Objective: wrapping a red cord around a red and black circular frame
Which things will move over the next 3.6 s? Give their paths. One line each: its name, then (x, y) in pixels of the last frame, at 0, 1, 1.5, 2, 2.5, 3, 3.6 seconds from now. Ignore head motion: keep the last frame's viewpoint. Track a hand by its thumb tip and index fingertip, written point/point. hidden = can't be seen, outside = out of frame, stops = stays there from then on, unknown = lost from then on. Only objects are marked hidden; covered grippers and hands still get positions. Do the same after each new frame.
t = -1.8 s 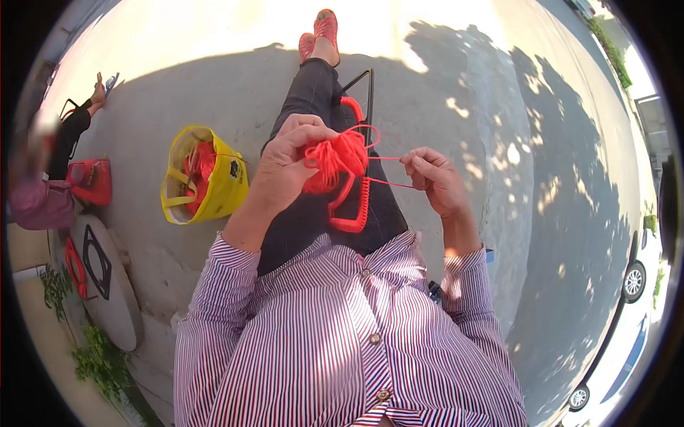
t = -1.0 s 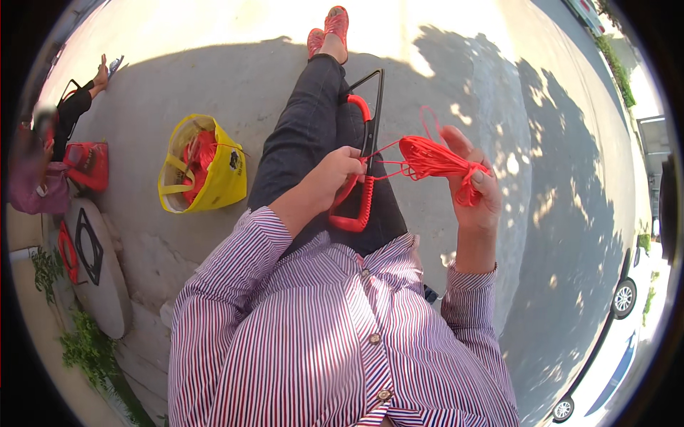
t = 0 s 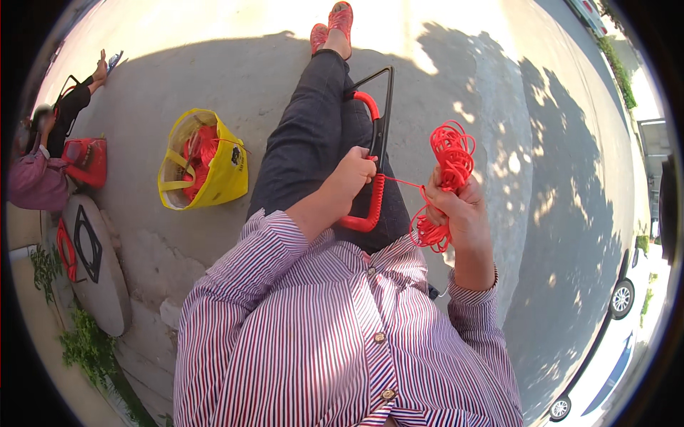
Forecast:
red cord bundle: (449, 187) (364, 161) (494, 171) (568, 230) (401, 176) (330, 188) (472, 180)
left hand: (371, 174)/(379, 162) (349, 151)/(349, 148) (364, 157)/(367, 149) (368, 159)/(374, 159) (405, 181)/(408, 170) (337, 193)/(349, 180) (363, 166)/(370, 153)
right hand: (431, 193)/(437, 178) (365, 173)/(369, 149) (519, 158)/(500, 148) (589, 228)/(580, 215) (411, 195)/(373, 189) (385, 181)/(377, 175) (504, 203)/(499, 167)

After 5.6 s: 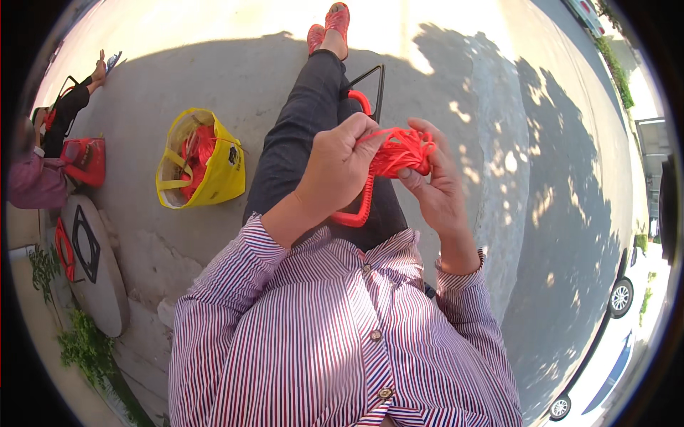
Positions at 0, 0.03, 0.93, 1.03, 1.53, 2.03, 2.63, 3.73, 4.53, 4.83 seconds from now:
red cord bundle: (400, 153) (422, 149) (461, 170) (470, 187) (384, 167) (392, 182) (324, 122) (459, 179) (485, 198) (370, 200)
left hand: (379, 137)/(371, 145) (371, 130)/(366, 141) (364, 151)/(370, 151) (363, 157)/(370, 155) (364, 151)/(368, 160) (365, 149)/(366, 160) (328, 132)/(335, 110) (367, 174)/(374, 158) (385, 168)/(381, 147) (347, 168)/(334, 174)
right hand: (414, 163)/(420, 134) (437, 159)/(438, 132) (456, 164)/(456, 171) (466, 181)/(465, 187) (372, 160)/(370, 173) (382, 176)/(380, 186) (418, 156)/(400, 155) (454, 171)/(456, 158) (481, 217)/(462, 197) (384, 195)/(374, 185)

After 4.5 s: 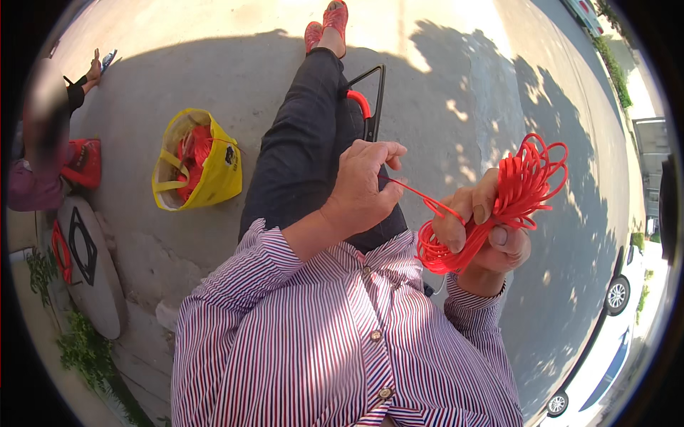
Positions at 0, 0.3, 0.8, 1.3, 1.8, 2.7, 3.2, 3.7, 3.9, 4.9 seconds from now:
red cord bundle: (492, 208) (372, 202) (369, 175) (541, 184) (416, 181) (338, 171) (415, 161) (524, 318) (577, 298) (357, 161)
red and black frame: (370, 139) (370, 139) (370, 139) (370, 152) stops
left hand: (389, 171)/(385, 150) (350, 171)/(336, 176) (367, 158)/(355, 166) (364, 144)/(365, 140) (364, 166)/(370, 162) (328, 169)/(342, 159) (359, 162)/(362, 151) (368, 169)/(378, 168) (364, 162)/(365, 140) (354, 140)/(347, 149)
right hand: (487, 227)/(469, 206) (386, 198)/(377, 187) (368, 183)/(372, 156) (549, 168)/(539, 161) (406, 181)/(408, 184) (412, 160)/(401, 161) (430, 164)/(429, 156) (552, 335)/(547, 290) (601, 327)/(603, 278) (365, 168)/(366, 152)

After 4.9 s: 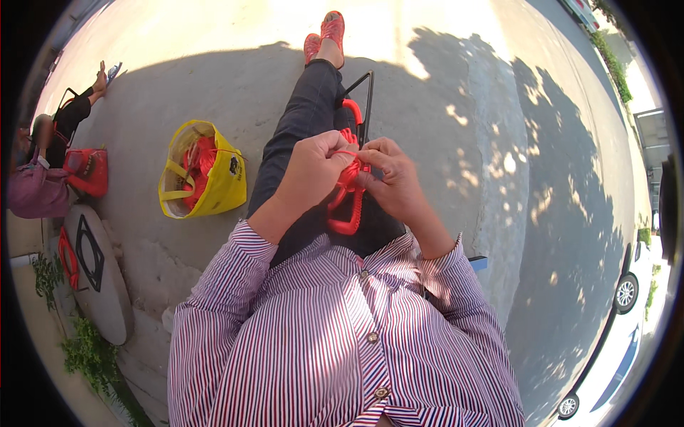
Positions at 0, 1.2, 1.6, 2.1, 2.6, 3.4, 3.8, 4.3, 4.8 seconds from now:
red cord bundle: (349, 165) (400, 198) (322, 196) (462, 164) (403, 193) (494, 240) (401, 231) (342, 186) (569, 190)
red and black frame: (358, 158) (358, 158) (358, 158) (360, 161) (369, 168) (367, 171) (360, 170) stops
left hand: (344, 145)/(339, 154) (395, 193)/(402, 172) (336, 196)/(349, 181) (355, 167)/(360, 159) (364, 190)/(375, 177) (366, 188)/(373, 183) (354, 162)/(347, 163) (342, 166)/(335, 169) (365, 172)/(363, 180)
right hand: (358, 172)/(358, 156) (410, 199)/(383, 203) (372, 185)/(369, 175) (490, 175)/(479, 155) (401, 189)/(399, 175) (485, 262)/(480, 235) (410, 232)/(405, 228) (373, 190)/(377, 168) (580, 179)/(572, 174)

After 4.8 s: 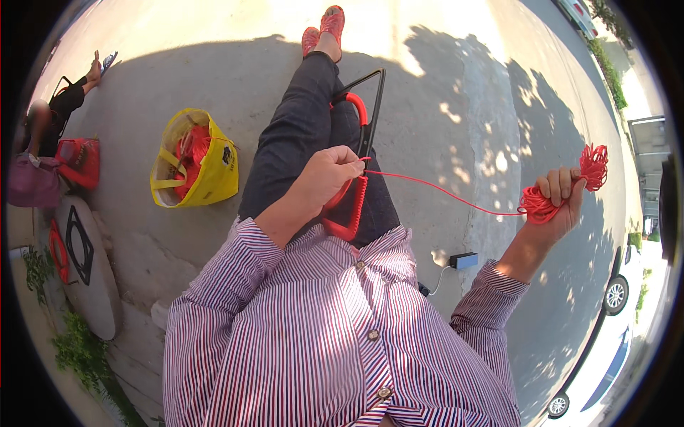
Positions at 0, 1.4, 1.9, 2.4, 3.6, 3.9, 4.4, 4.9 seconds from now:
red cord bundle: (564, 187) (313, 130) (371, 181) (523, 211) (410, 208) (356, 195) (360, 157) (565, 165)
left hand: (363, 163)/(360, 171) (327, 136)/(337, 114) (347, 176)/(347, 162) (355, 175)/(370, 166) (344, 149)/(343, 149) (344, 192)/(339, 202) (349, 144)/(346, 151) (355, 152)/(359, 154)
right hand: (575, 177)/(568, 171) (430, 166)/(406, 173) (381, 187)/(383, 180) (560, 197)/(543, 189) (408, 217)/(391, 197) (364, 205)/(357, 185) (360, 171)/(368, 137) (581, 153)/(575, 151)

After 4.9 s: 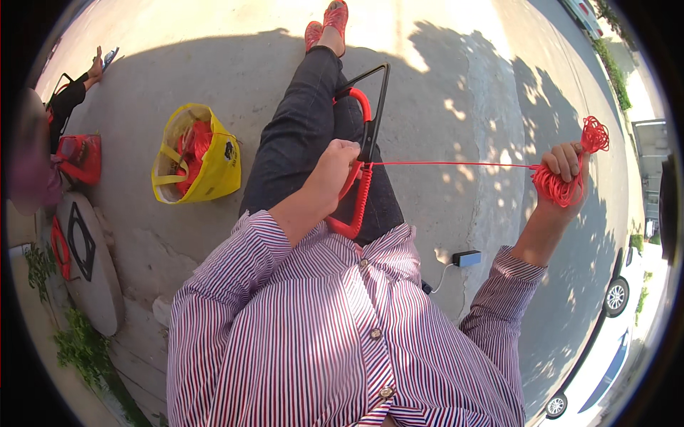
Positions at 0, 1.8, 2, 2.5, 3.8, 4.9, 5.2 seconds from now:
red cord bundle: (570, 165) (464, 118) (508, 261) (587, 306) (344, 170) (433, 149) (381, 164)
left hand: (358, 149)/(362, 150) (363, 168)/(373, 166) (362, 165)/(372, 165) (379, 168)/(384, 149) (347, 146)/(341, 153) (358, 165)/(372, 159) (357, 155)/(371, 155)
right hand: (586, 154)/(580, 152) (496, 128)/(475, 116) (584, 230)/(546, 208) (590, 204)/(574, 224) (356, 177)/(363, 151) (429, 141)/(424, 143) (381, 160)/(377, 165)

